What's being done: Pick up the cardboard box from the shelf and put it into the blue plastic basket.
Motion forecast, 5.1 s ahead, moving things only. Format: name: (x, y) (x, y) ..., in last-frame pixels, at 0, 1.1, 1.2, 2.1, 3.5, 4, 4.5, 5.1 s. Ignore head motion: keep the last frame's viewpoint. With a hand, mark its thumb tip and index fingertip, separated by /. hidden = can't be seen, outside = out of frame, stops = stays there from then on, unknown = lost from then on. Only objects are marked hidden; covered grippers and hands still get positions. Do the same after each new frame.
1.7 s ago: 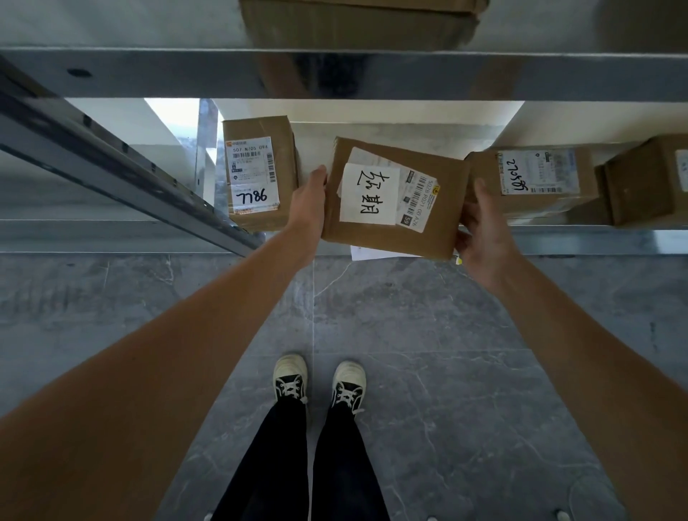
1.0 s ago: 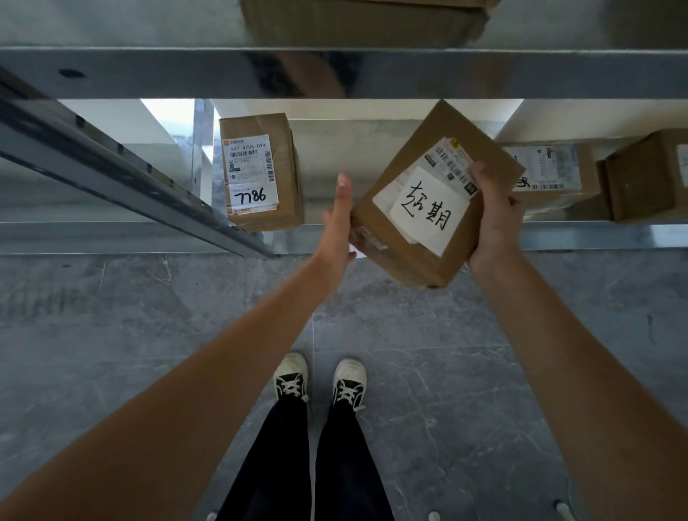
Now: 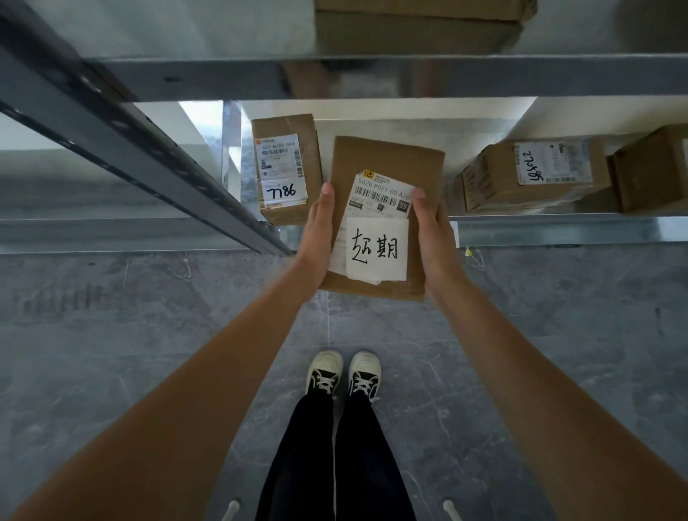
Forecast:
flat cardboard box with handwritten note and yellow-logo label: (381, 218) (635, 268) (684, 272) outside outside outside outside outside
left hand: (328, 185)/(342, 197) outside outside outside outside outside outside outside
right hand: (412, 191)/(411, 190) outside outside outside outside outside outside outside

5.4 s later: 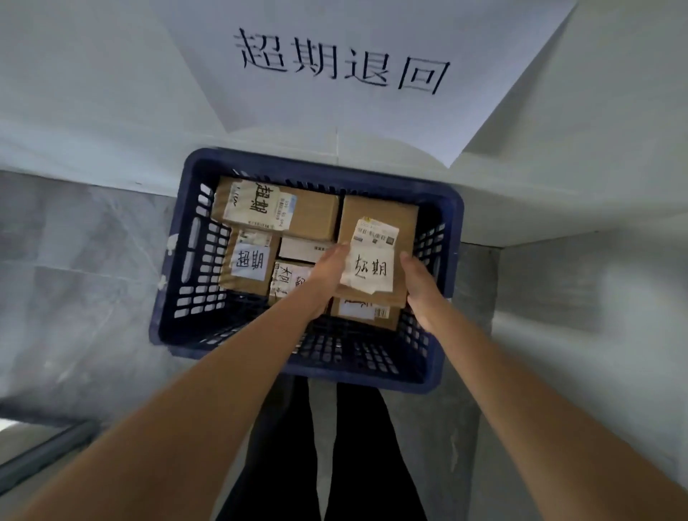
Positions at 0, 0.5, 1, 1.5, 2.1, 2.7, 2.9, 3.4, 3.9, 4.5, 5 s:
left hand: (346, 246)/(346, 250) (319, 287)/(303, 276) outside outside outside outside unknown
right hand: (401, 245)/(400, 256) (373, 253)/(379, 243) outside/(83, 484) outside outside outside outside outside outside outside outside

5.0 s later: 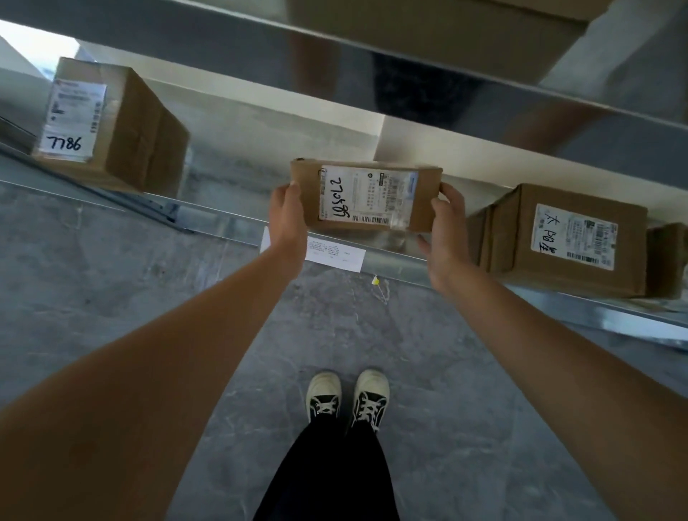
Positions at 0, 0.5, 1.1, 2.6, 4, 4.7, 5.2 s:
narrow cardboard box marked 270585: (365, 197) (360, 201) (338, 197) (338, 197) (338, 197) (338, 197) hidden
medium cardboard box with handwriting on its shipping label: (570, 241) (570, 241) (570, 241) (509, 237) (461, 225) stops
small cardboard box marked 2350: (668, 261) (668, 261) (668, 261) (668, 261) (680, 280) (669, 275) (666, 276)
left hand: (293, 192)/(301, 191) (300, 178)/(311, 188) (475, 227)/(458, 210) (487, 242)/(476, 239) outside outside outside
right hand: (433, 204)/(432, 187) (425, 203)/(412, 197) (604, 242)/(612, 234) (587, 301)/(574, 281) outside outside outside

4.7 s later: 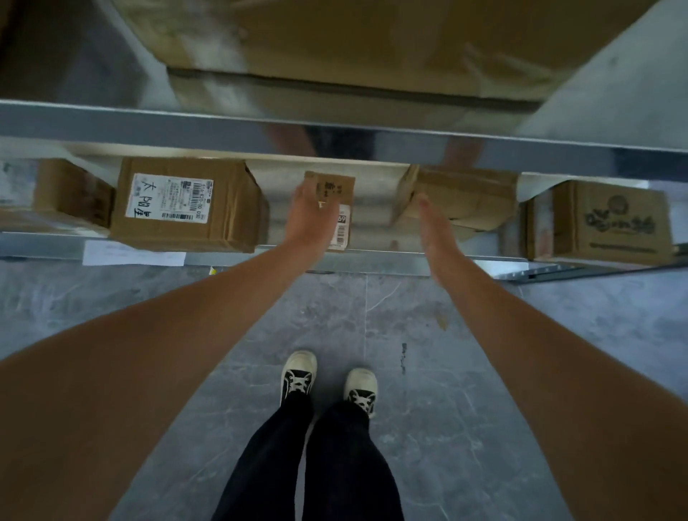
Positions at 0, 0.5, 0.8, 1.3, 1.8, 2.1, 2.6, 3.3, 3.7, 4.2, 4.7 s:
taped cardboard box with two labels marked 7786: (460, 197) (450, 185) (448, 184) (454, 214) (463, 224) (460, 227) (439, 215) stops
cardboard box with black printed logo and handwritten note: (602, 223) (602, 223) (602, 223) (602, 223) (602, 223) (602, 223) (602, 223) (602, 223) (578, 223) (584, 239) (575, 255)
left hand: (334, 189)/(332, 186) (432, 191)/(401, 181) (427, 190)/(417, 194) (424, 206)/(440, 203) (433, 210)/(453, 215) (434, 210)/(447, 221) (411, 212)/(427, 221) (568, 242)/(590, 252) (594, 232)/(578, 239) (576, 220)/(584, 214) (587, 223)/(596, 225)
right hand: (419, 195)/(417, 205) (522, 211)/(521, 212) (521, 202)/(512, 206) (569, 204)/(523, 217) (571, 212)/(525, 223) (549, 213)/(516, 229) (509, 206)/(496, 214) (676, 251)/(683, 250) (675, 239)/(649, 247) outside/(685, 239) outside/(666, 250)

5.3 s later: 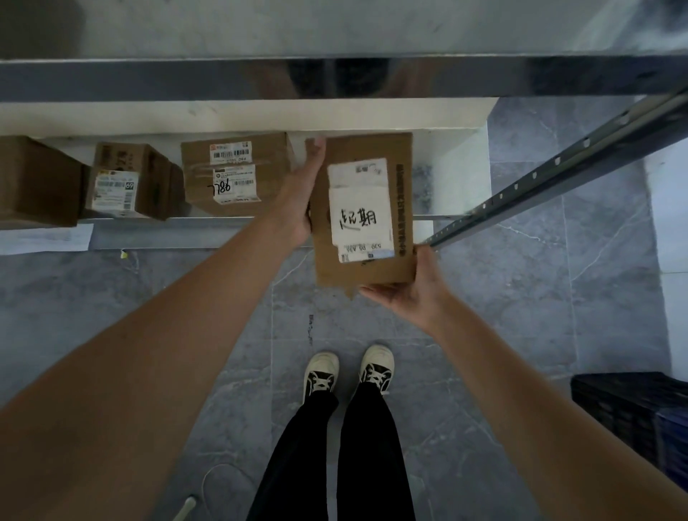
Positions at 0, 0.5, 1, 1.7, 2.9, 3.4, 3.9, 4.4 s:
cardboard box with black printed logo and handwritten note: (363, 211) (369, 225) (420, 302) outside outside outside outside outside
left hand: (334, 140)/(342, 160) (323, 167)/(347, 194) (363, 257)/(400, 265) outside/(687, 382) outside outside outside outside
right hand: (407, 242)/(379, 253) (416, 249)/(385, 258) (505, 330)/(441, 337) outside outside outside outside outside

